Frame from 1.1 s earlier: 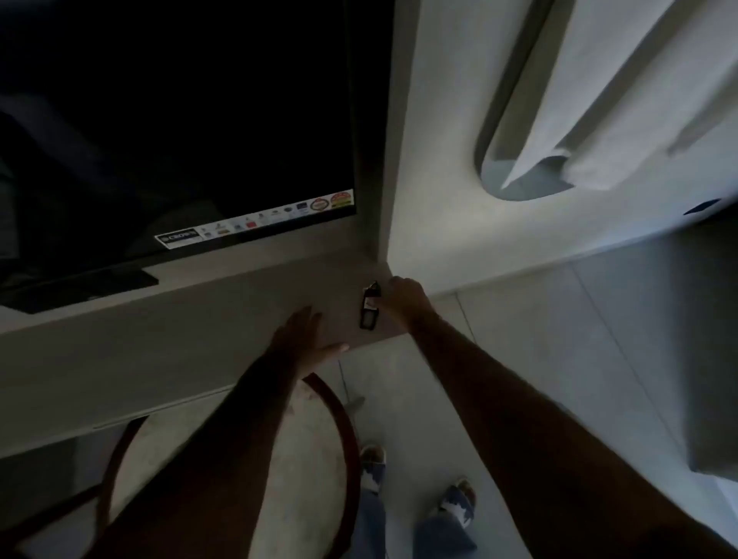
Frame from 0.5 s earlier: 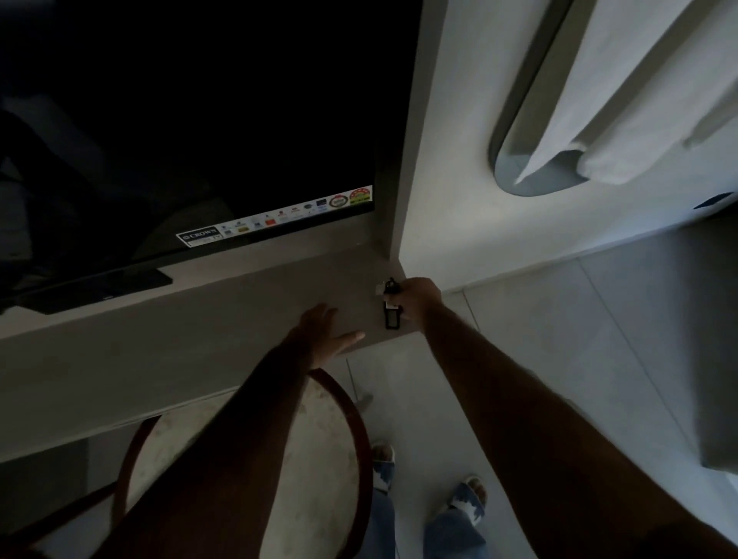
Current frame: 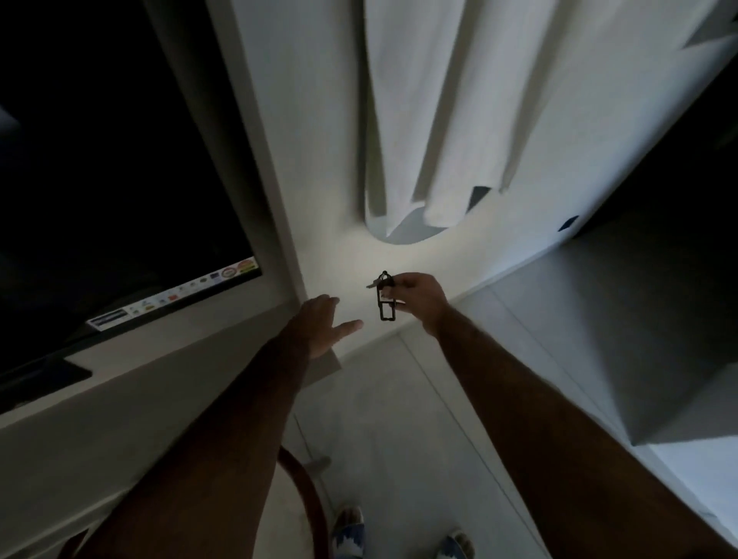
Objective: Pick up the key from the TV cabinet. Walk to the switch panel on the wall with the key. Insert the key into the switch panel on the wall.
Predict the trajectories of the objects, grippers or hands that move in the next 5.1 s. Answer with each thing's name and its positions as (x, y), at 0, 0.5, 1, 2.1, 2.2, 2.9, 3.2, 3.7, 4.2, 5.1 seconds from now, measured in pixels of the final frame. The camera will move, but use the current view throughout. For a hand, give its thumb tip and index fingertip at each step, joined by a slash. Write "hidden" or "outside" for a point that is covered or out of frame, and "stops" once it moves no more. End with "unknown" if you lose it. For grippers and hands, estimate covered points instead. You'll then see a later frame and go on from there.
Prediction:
key with black tag: (385, 295) (594, 209) outside outside outside outside outside outside outside outside
left hand: (362, 323)/(335, 300) (541, 248)/(488, 235) outside outside outside outside outside outside outside outside
right hand: (385, 297)/(385, 292) (595, 212)/(611, 197) outside outside outside outside outside outside outside outside

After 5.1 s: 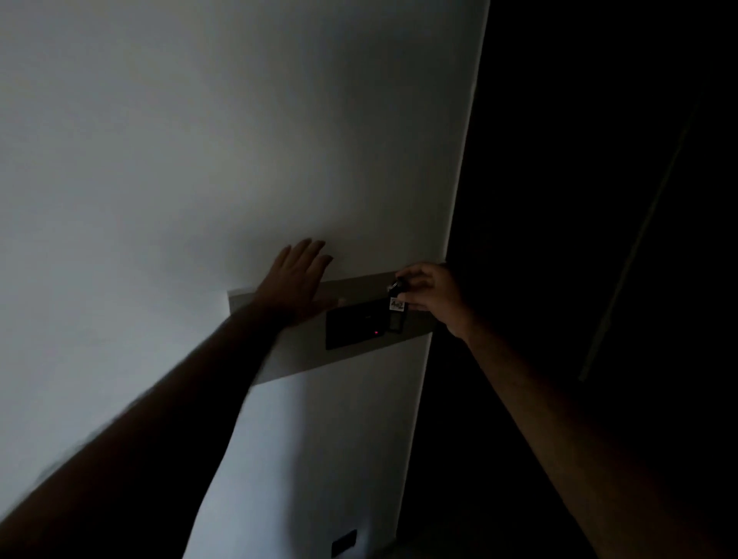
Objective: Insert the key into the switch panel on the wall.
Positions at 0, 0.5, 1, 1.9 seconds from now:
key with black tag: (397, 304) (380, 282) (387, 280) (371, 307)
left hand: (341, 298)/(326, 256) (337, 279)/(327, 230) (348, 257)/(315, 210) (356, 259)/(317, 211)
right hand: (405, 301)/(405, 281) (383, 279)/(381, 261) (388, 279)/(387, 262) (376, 305)/(372, 290)

